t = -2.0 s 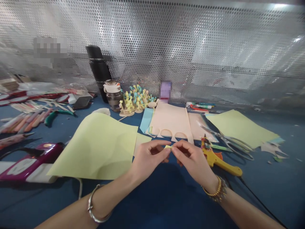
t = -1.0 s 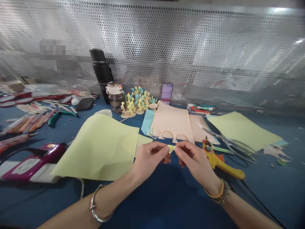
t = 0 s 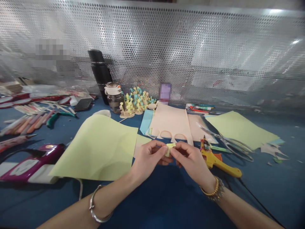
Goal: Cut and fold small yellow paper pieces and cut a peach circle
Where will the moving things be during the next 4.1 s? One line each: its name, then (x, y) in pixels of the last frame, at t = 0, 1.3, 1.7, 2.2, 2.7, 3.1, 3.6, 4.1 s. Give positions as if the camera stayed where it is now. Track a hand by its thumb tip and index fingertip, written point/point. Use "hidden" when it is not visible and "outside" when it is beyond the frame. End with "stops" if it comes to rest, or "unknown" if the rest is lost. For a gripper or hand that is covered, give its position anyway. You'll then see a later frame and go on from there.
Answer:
left hand: (170, 146)/(167, 151) (170, 148)/(170, 152) (169, 147)/(168, 152) (169, 153)/(169, 146) (169, 151)/(171, 147) (171, 150)/(169, 152) (169, 147)/(168, 150) (169, 148)/(169, 152)

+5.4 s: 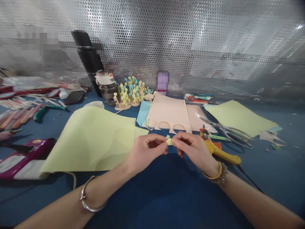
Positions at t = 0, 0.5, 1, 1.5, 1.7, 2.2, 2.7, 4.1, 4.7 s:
right hand: (172, 140)/(172, 145) (171, 141)/(171, 147) (170, 144)/(171, 148) (169, 145)/(171, 149) (168, 145)/(170, 149) (169, 144)/(171, 149) (169, 144)/(171, 148) (171, 140)/(173, 147) (169, 144)/(170, 148)

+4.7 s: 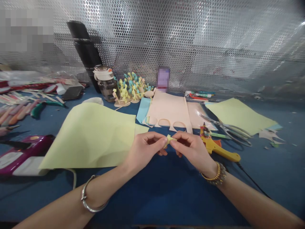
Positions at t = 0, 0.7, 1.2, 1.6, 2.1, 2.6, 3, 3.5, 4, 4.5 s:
right hand: (169, 141)/(171, 145) (171, 139)/(172, 146) (172, 136)/(174, 145) (170, 140)/(172, 145) (174, 135)/(171, 138) (171, 140)/(170, 142) (171, 140)/(171, 143) (171, 139)/(172, 143) (171, 138)/(172, 143) (171, 140)/(173, 145)

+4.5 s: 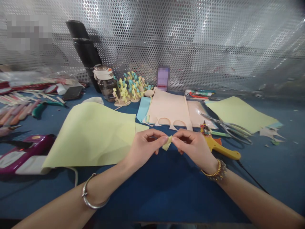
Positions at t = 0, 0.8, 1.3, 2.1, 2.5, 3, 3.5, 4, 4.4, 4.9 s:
narrow yellow paper strip: (168, 142) (170, 144) (169, 143) (184, 155) (161, 131) (155, 128) (155, 127) (157, 127) (161, 130) (168, 136)
left hand: (170, 137)/(167, 140) (170, 137)/(168, 143) (167, 134)/(166, 141) (170, 141)/(168, 132) (168, 135)/(167, 139) (168, 135)/(166, 139) (168, 134)/(165, 141) (166, 133)/(157, 139) (162, 137)/(165, 135) (169, 138)/(168, 139)
right hand: (171, 139)/(173, 143) (171, 138)/(173, 145) (168, 144)/(168, 143) (170, 140)/(172, 144) stops

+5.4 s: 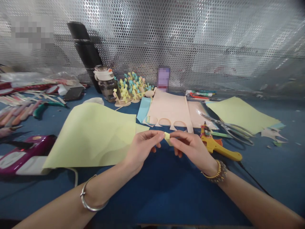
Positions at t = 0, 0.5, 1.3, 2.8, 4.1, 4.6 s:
narrow yellow paper strip: (168, 138) (169, 138) (184, 156) (161, 132) (157, 130) (156, 131)
left hand: (166, 133)/(165, 138) (168, 136)/(168, 138) stops
right hand: (170, 139)/(167, 140) (169, 141)/(170, 146) (168, 143)/(167, 142) (170, 140)/(170, 143) (171, 140)/(171, 136) (171, 139)/(170, 138)

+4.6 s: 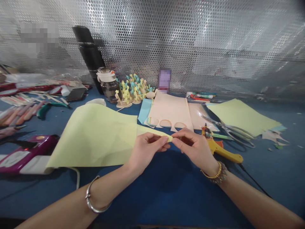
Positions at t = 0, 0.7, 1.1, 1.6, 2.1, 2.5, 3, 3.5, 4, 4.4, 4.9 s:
narrow yellow paper strip: (157, 132) (158, 133) (161, 132) (170, 139) (171, 142) (170, 142) (174, 148) (174, 150) (171, 136) (169, 133) (167, 133)
left hand: (170, 137)/(167, 140) (170, 137)/(169, 141) (168, 136)/(160, 140) (170, 138)/(169, 139) (170, 136)/(169, 139) (169, 135)/(167, 138) (167, 135)/(167, 138) (168, 136)/(168, 138) (169, 138)/(169, 139) (172, 140)/(169, 139) (170, 138)/(167, 141)
right hand: (172, 140)/(171, 139) (173, 140)/(173, 143) (172, 140)/(173, 143) (173, 140)/(173, 143) (174, 137)/(172, 139) (170, 142)/(171, 144) (172, 139)/(171, 145) (168, 146)/(168, 143) (170, 142)/(172, 144) stops

